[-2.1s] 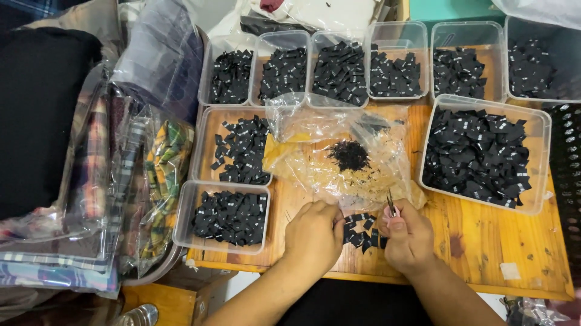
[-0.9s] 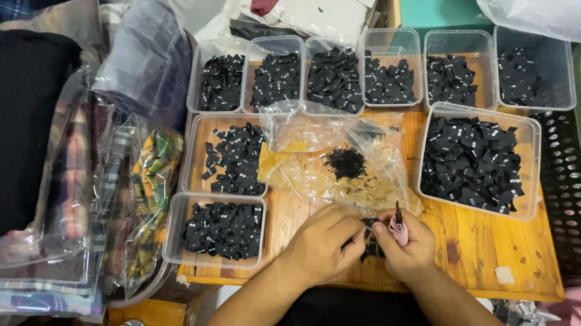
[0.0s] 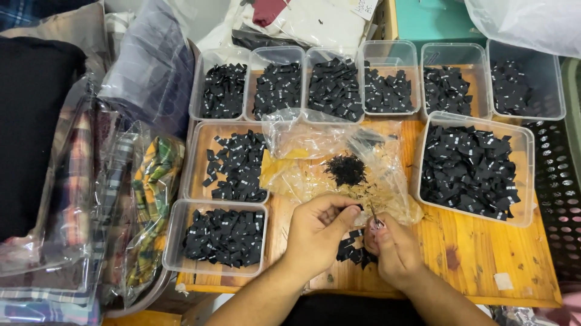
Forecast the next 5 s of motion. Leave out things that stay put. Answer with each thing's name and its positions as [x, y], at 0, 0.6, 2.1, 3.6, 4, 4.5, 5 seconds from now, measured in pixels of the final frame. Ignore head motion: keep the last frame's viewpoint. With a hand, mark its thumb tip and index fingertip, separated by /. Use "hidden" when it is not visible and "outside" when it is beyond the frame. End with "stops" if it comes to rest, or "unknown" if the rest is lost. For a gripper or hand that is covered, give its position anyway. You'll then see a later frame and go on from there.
small black fabric label: [360, 207] [362, 208] [354, 202] [358, 204] [346, 208] [353, 211] [352, 210]
right hand: [380, 230]/[366, 241] [375, 230]/[364, 229] [372, 226]/[363, 235] [385, 225]/[372, 238] stops

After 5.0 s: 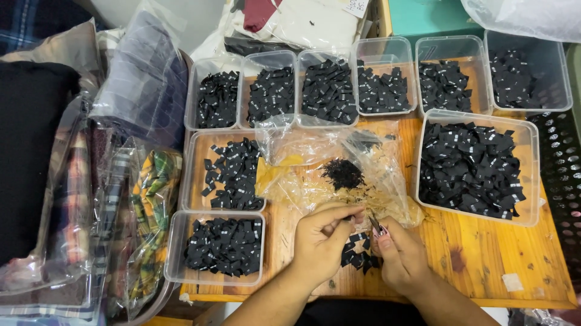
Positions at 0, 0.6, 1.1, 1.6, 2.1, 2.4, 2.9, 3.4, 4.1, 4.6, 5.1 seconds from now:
pink-handled thread snips: [378, 227] [378, 227] [375, 224] [371, 221] [367, 224] [368, 224] [370, 220] [365, 224] [362, 227] stops
left hand: [351, 221]/[363, 207] [354, 216]/[357, 205] [349, 214]/[351, 207] [347, 216]/[346, 204] [348, 217]/[349, 211] [347, 215]/[351, 206] [344, 215]/[349, 204] [346, 215]/[347, 210] [348, 220]/[349, 217] stops
right hand: [383, 237]/[373, 247] [384, 235]/[375, 247] [381, 234]/[371, 243] [376, 231]/[368, 244] [372, 234]/[366, 239] [372, 233]/[364, 236] [375, 229]/[368, 242] [369, 233]/[362, 238] [365, 236]/[361, 241] [365, 236]/[363, 244] [364, 233]/[366, 244]

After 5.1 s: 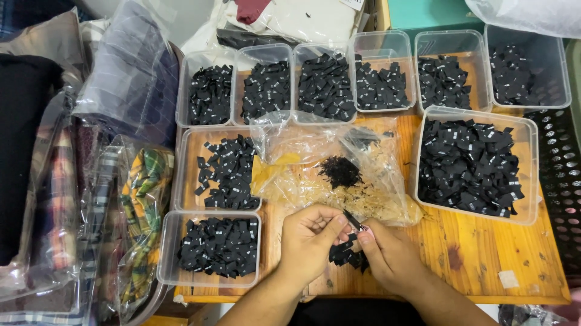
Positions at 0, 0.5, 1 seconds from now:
left hand: [345, 219]/[347, 219] [344, 217]/[348, 218] [343, 211]/[348, 206]

